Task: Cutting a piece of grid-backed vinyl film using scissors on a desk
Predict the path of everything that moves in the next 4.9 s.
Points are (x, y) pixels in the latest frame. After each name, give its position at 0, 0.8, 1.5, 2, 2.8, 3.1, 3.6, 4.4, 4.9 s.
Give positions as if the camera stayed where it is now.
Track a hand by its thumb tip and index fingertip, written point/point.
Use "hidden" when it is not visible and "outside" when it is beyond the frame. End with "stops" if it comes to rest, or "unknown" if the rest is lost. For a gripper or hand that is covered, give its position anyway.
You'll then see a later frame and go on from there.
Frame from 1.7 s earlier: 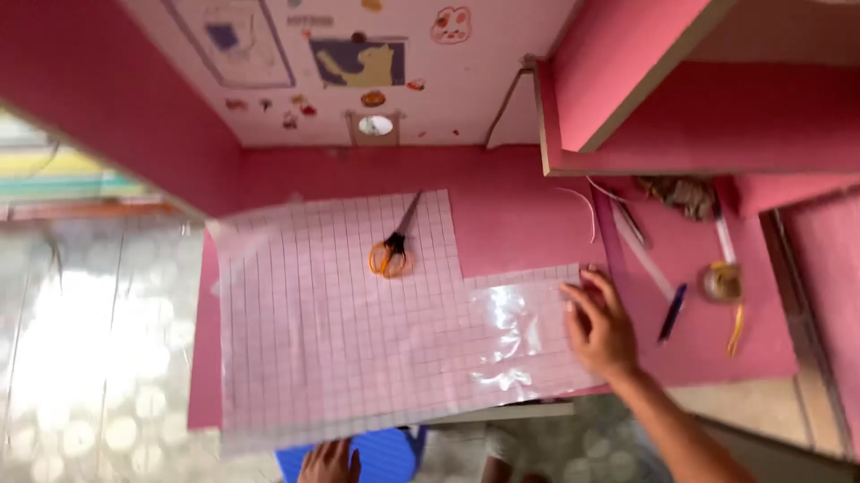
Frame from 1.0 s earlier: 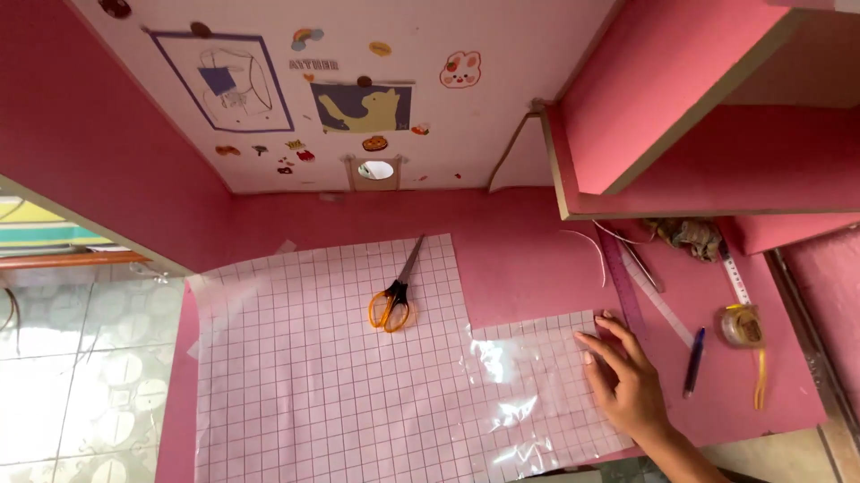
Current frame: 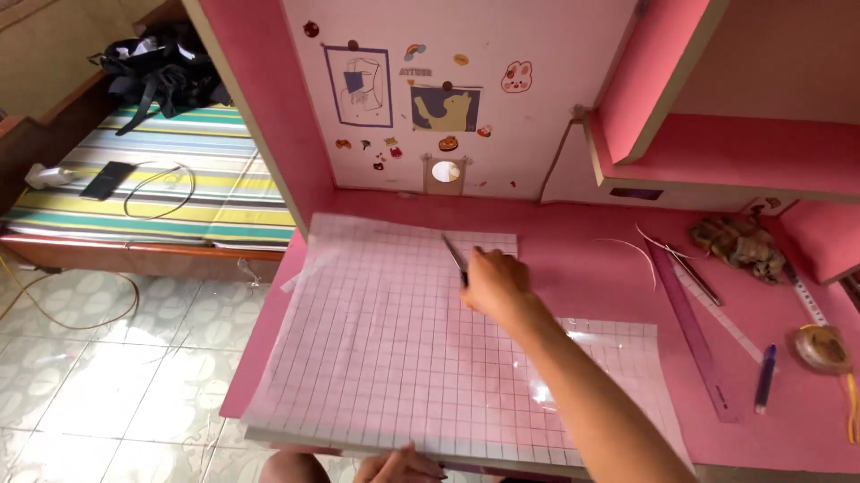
orange-handled scissors: (464, 272) (595, 345) (601, 365) (596, 358) (582, 376) (532, 409) (519, 437) (494, 457) (464, 418)
grid-backed vinyl film sheet: (430, 352) (446, 366) (517, 332) (523, 333) (532, 327) (508, 317) (512, 321) (471, 266) (457, 280)
left hand: (426, 463)/(411, 451) (345, 408)/(334, 371) (519, 240)/(534, 224) (416, 390)/(425, 375) (447, 332)/(451, 335) (449, 347)/(457, 344) (466, 322)/(462, 316) (463, 310)/(460, 331) (431, 310)/(426, 292)
right hand: (467, 293)/(478, 271) (609, 357)/(601, 327) (580, 385)/(576, 357) (585, 379)/(583, 365) (567, 385)/(562, 362) (524, 430)/(514, 402) (510, 444)/(497, 431) (487, 465)/(470, 430) (481, 416)/(443, 404)

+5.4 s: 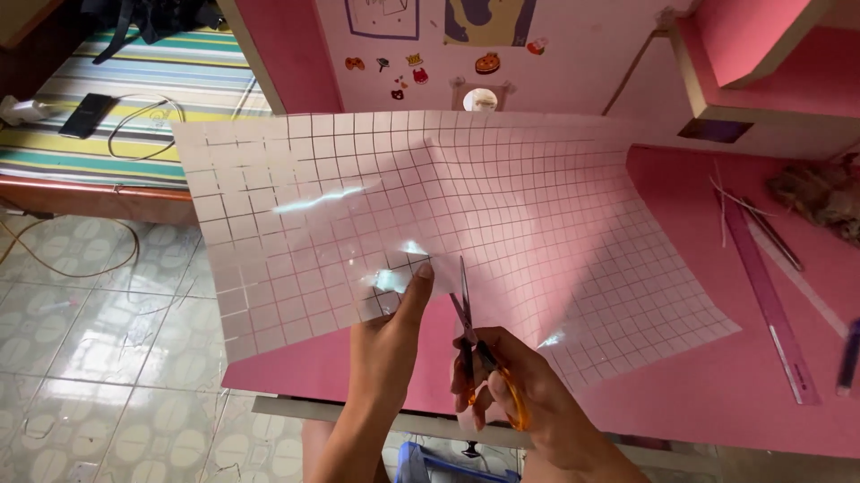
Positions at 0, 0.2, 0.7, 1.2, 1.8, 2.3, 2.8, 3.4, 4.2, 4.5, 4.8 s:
orange-handled scissors: (472, 339) (470, 334) (457, 343) (452, 346) (455, 339) (453, 336) (456, 339) (455, 340) (459, 343) stops
grid-backed vinyl film sheet: (457, 235) (462, 244) (475, 267) (450, 267) (437, 268) stops
left hand: (426, 271)/(432, 263) (423, 274)/(433, 291) (411, 291)/(433, 309) (412, 297)/(433, 314) (416, 310)/(431, 318) (418, 311)/(433, 333) (420, 314)/(440, 333) (419, 314)/(442, 328) (418, 317)/(449, 339) stops
right hand: (485, 367)/(451, 349) (490, 354)/(450, 350) (468, 373)/(442, 358) (461, 371)/(437, 359) (459, 367)/(443, 358) (455, 361)/(443, 361) (461, 362)/(450, 364) (460, 359)/(452, 365) (464, 365)/(447, 360) stops

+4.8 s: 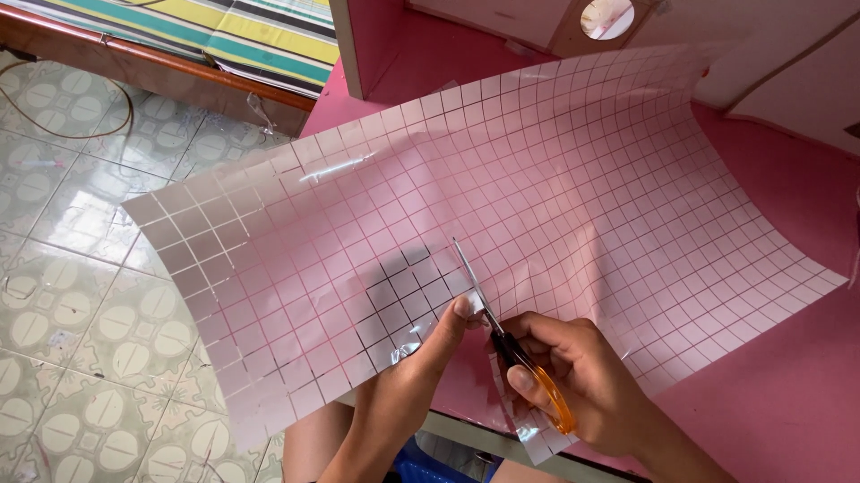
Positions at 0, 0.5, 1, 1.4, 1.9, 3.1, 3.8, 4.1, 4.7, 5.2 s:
orange-handled scissors: (501, 335) (501, 338) (501, 336) (501, 339) (500, 340) (502, 341) (502, 342) (502, 343) (509, 387) (556, 398)
grid-backed vinyl film sheet: (486, 235) (487, 235) (486, 235) (485, 236) (483, 236) (480, 239) (483, 239) (483, 241) (522, 283) (543, 271)
left hand: (463, 299)/(485, 327) (465, 301)/(483, 326) (466, 300)/(479, 324) (468, 302)/(485, 347) (469, 306)/(476, 333) (475, 282)/(477, 300) (478, 281)/(477, 293) (478, 284)/(474, 293) unknown
right hand: (507, 368)/(481, 348) (508, 371)/(480, 353) (507, 369)/(481, 349) (510, 376)/(482, 352) (507, 379)/(482, 354) (510, 379)/(483, 358) (510, 381)/(481, 364) (511, 382)/(482, 366) (512, 432)/(508, 428) (567, 440)/(547, 426)

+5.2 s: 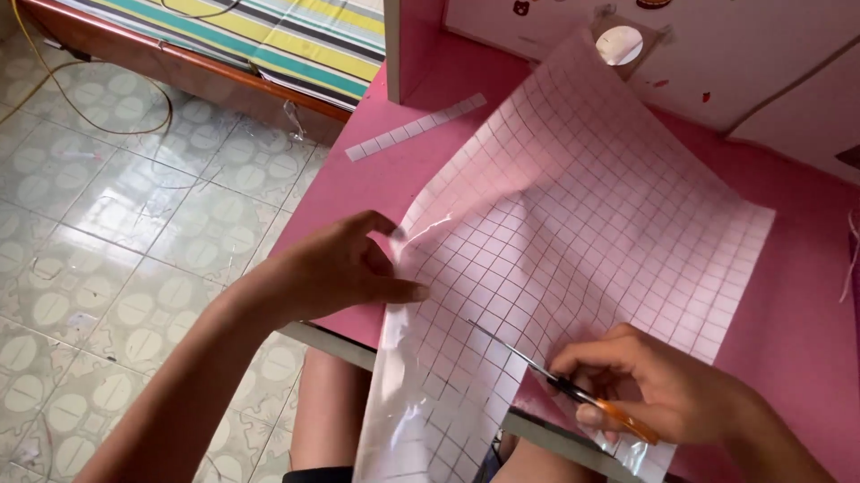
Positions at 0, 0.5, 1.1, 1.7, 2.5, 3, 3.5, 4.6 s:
grid-backed vinyl film sheet: (551, 268) (527, 250) (508, 253) stops
left hand: (419, 291)/(401, 249) (387, 281)/(389, 206) (386, 317)/(385, 200) stops
right hand: (566, 417)/(548, 410) (591, 412)/(565, 390) (583, 405)/(557, 392) (586, 400)/(560, 393) (587, 396)/(558, 387) (590, 399)/(556, 383) (590, 400)/(553, 377) (590, 399)/(553, 375)

